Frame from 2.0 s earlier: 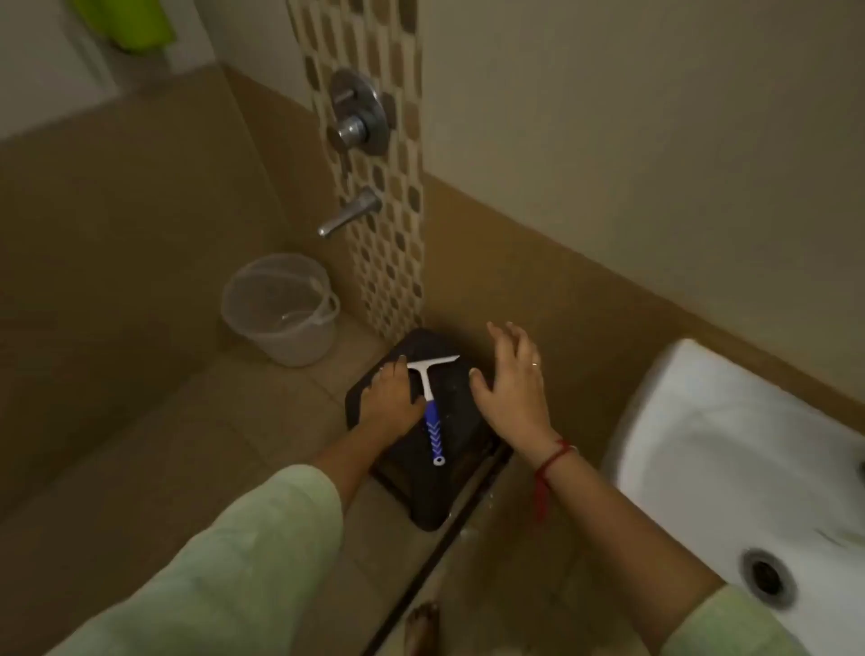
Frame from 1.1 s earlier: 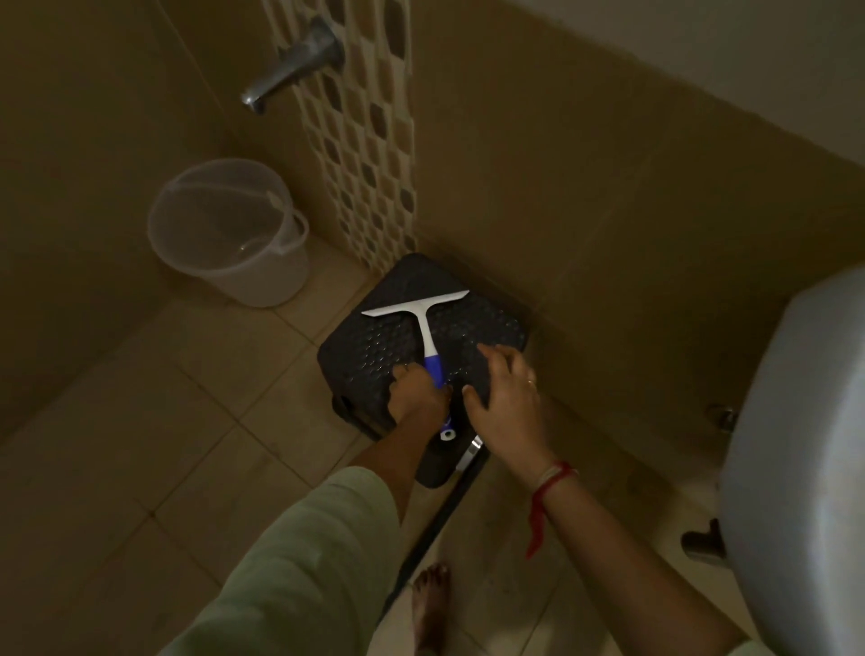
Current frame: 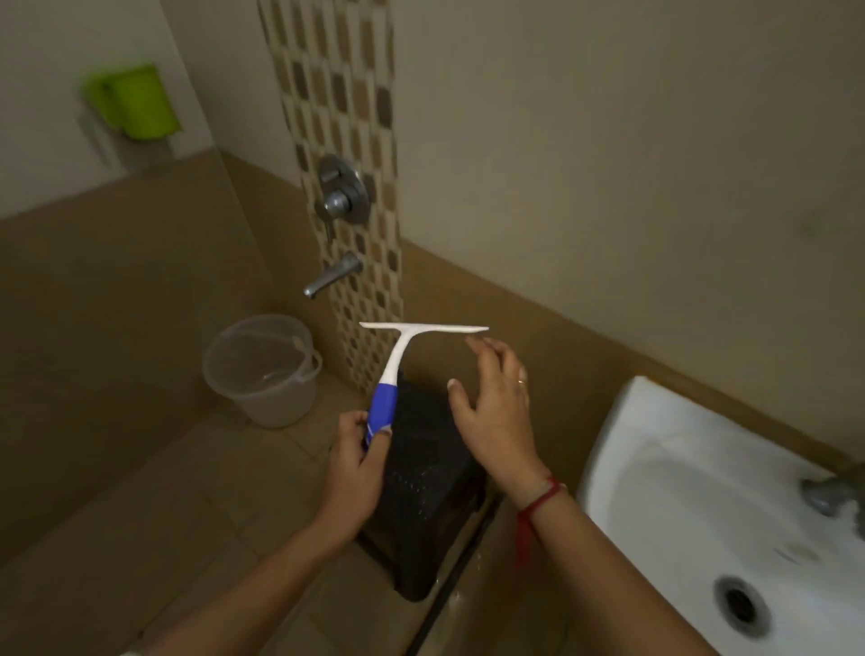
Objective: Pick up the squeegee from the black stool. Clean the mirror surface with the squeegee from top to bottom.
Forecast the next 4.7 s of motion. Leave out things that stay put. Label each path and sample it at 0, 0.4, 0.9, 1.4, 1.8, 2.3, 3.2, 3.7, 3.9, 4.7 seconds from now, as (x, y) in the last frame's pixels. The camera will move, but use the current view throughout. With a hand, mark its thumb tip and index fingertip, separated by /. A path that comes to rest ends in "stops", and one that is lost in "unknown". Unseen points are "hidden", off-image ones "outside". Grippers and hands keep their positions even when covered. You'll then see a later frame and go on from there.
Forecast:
white squeegee with blue handle: (388, 381) (633, 288) hidden hidden hidden hidden hidden hidden hidden hidden
left hand: (384, 427)/(382, 421) (597, 460)/(579, 400) unknown
right hand: (452, 380)/(469, 337) outside unknown

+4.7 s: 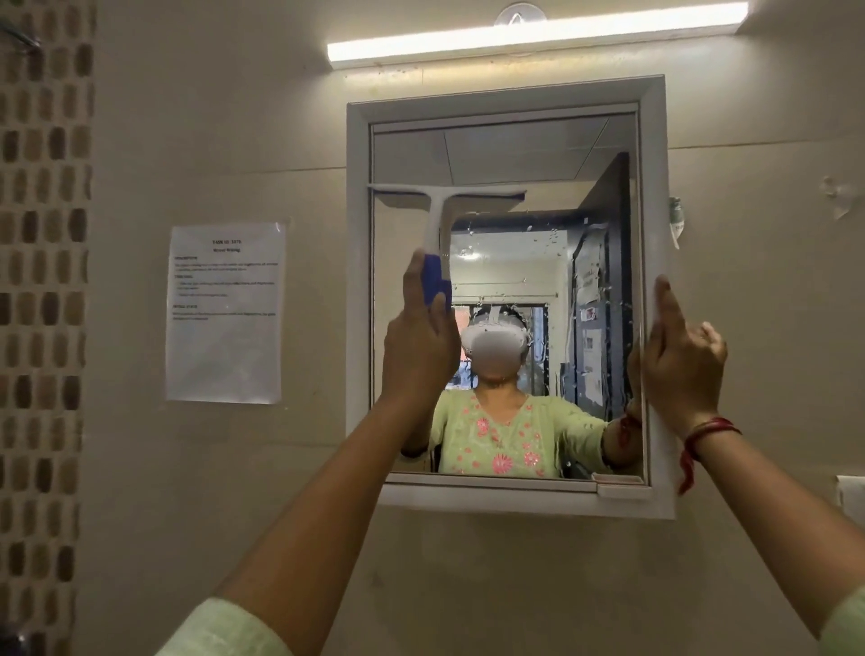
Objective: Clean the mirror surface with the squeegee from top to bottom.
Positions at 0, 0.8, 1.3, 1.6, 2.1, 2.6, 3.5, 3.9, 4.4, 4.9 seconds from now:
white squeegee with blue handle: (432, 250) (436, 225) (434, 252) (437, 288) (436, 299) (441, 321) (439, 395) (440, 402) (440, 407) (437, 423)
left hand: (442, 293)/(422, 250) (445, 266)/(423, 225) (445, 296)/(421, 255) (448, 336)/(421, 289) (447, 346)/(420, 299) (456, 364)/(427, 321) (455, 440)/(437, 394) (460, 454)/(438, 406) (458, 456)/(436, 408) (455, 474)/(434, 427)

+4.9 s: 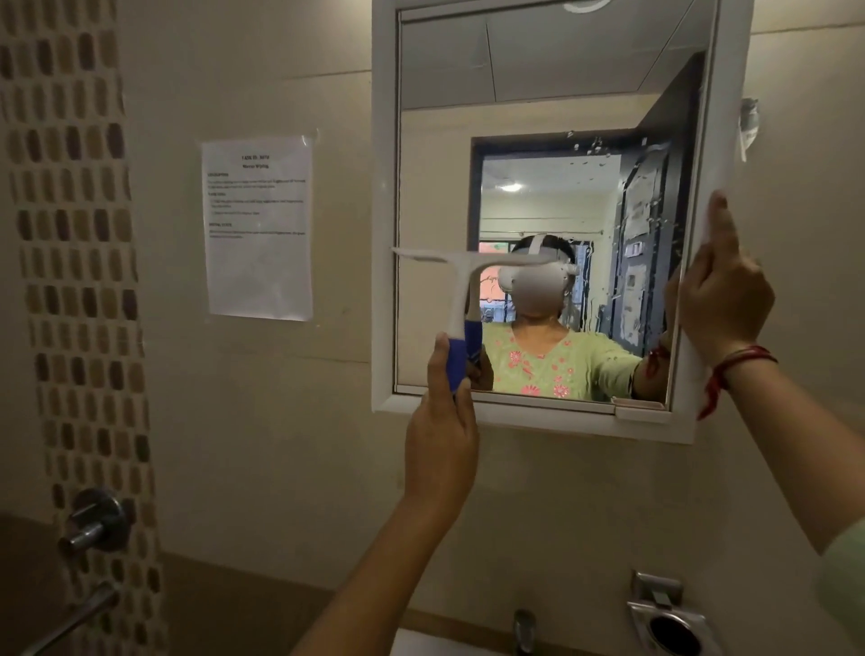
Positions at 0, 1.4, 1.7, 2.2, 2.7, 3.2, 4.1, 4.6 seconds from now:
white squeegee with blue handle: (457, 335) (463, 316) (457, 412) (455, 416) (455, 445) (453, 451) (453, 473) (454, 482)
left hand: (472, 384)/(453, 338) (476, 361)/(452, 313) (473, 469)/(453, 418) (469, 469)/(450, 422) (469, 494)/(451, 452) (467, 503)/(446, 456) (466, 526)/(442, 479) (468, 542)/(444, 487)

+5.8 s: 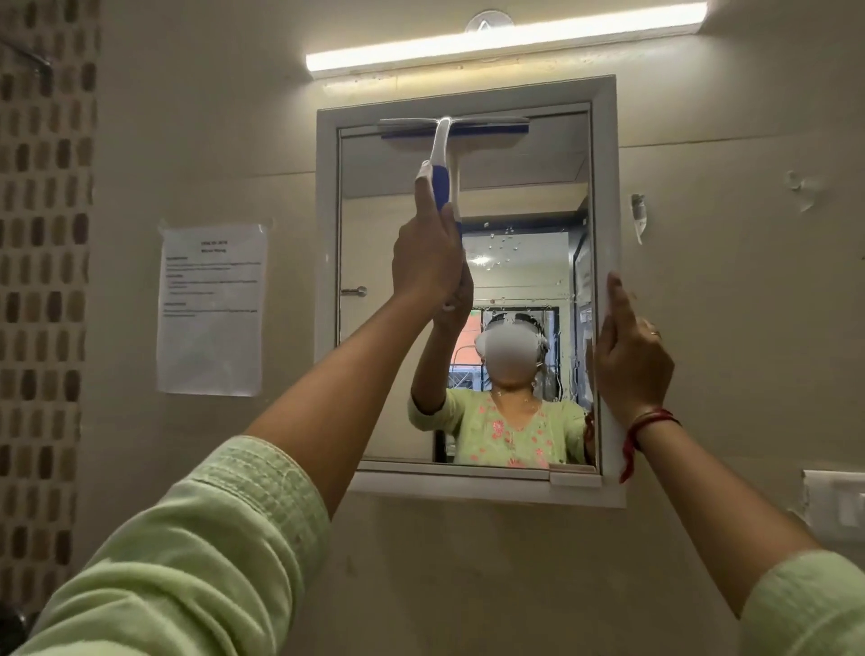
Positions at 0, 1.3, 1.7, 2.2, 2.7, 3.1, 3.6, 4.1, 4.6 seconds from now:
white squeegee with blue handle: (439, 165) (452, 203) (450, 255) (445, 294) (446, 324) (450, 378) (451, 396) (439, 447) (451, 487)
left hand: (449, 202)/(424, 168) (461, 245)/(438, 205) (461, 299)/(430, 256) (460, 337)/(426, 295) (459, 366)/(427, 326) (468, 424)/(436, 377) (469, 443)/(439, 395) (458, 504)/(430, 455) (465, 539)/(436, 492)

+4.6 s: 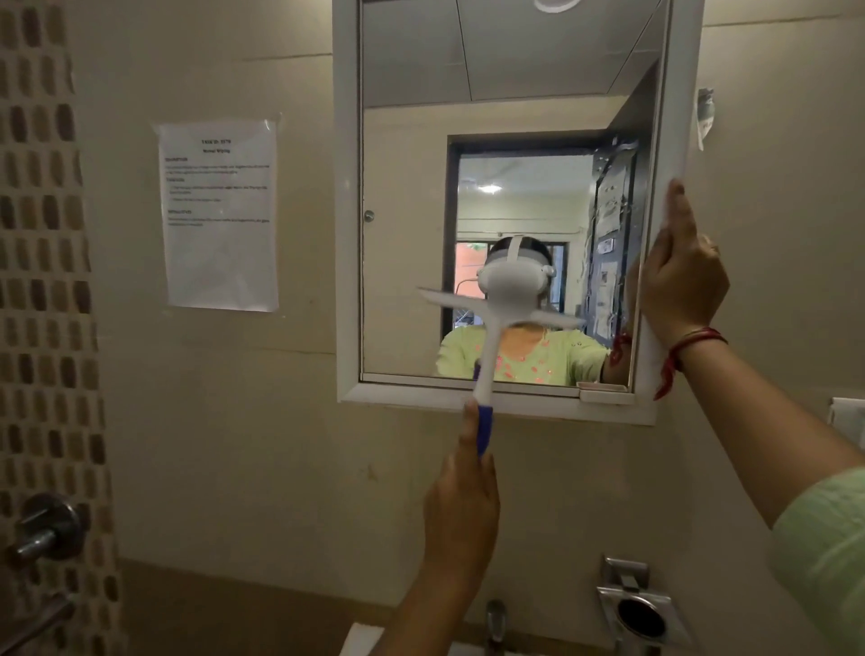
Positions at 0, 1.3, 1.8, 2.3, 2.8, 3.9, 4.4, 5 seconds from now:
white squeegee with blue handle: (484, 402) (484, 425) (476, 429) (453, 447) (499, 191) (571, 44) (578, 81) (567, 124)
left hand: (495, 452)/(471, 406) (502, 482)/(470, 435) (491, 483)/(461, 436) (478, 509)/(441, 450) (519, 246)/(479, 191) (583, 103)/(557, 42) (591, 139)/(562, 71) (581, 182)/(559, 122)

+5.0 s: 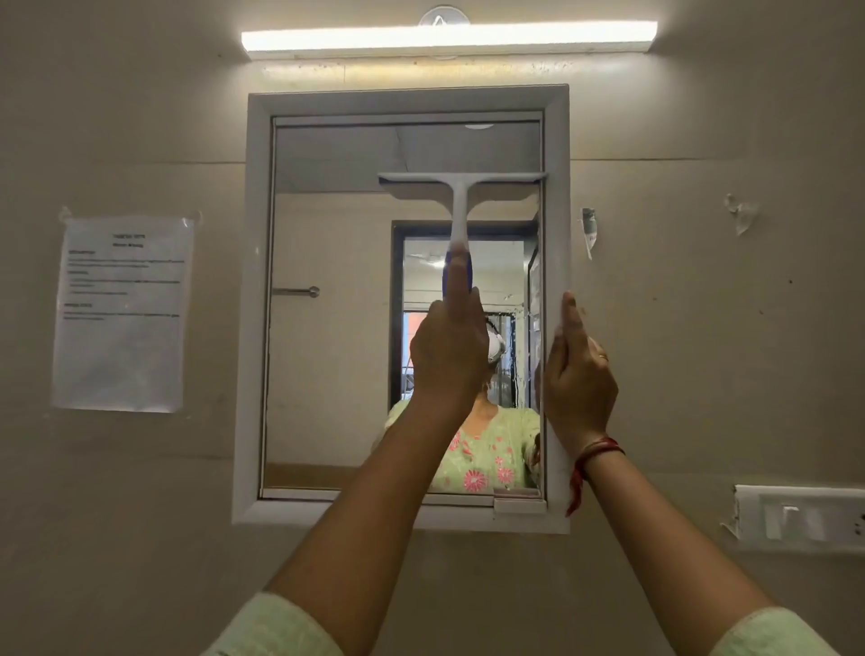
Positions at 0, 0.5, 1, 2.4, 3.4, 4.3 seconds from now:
white squeegee with blue handle: (458, 243) (461, 241) (461, 219) (456, 276) (454, 329) (456, 422)
left hand: (476, 293)/(450, 242) (478, 286)/(449, 234) (480, 266)/(450, 214) (472, 327)/(445, 270) (471, 382)/(440, 329) (478, 484)/(451, 425)

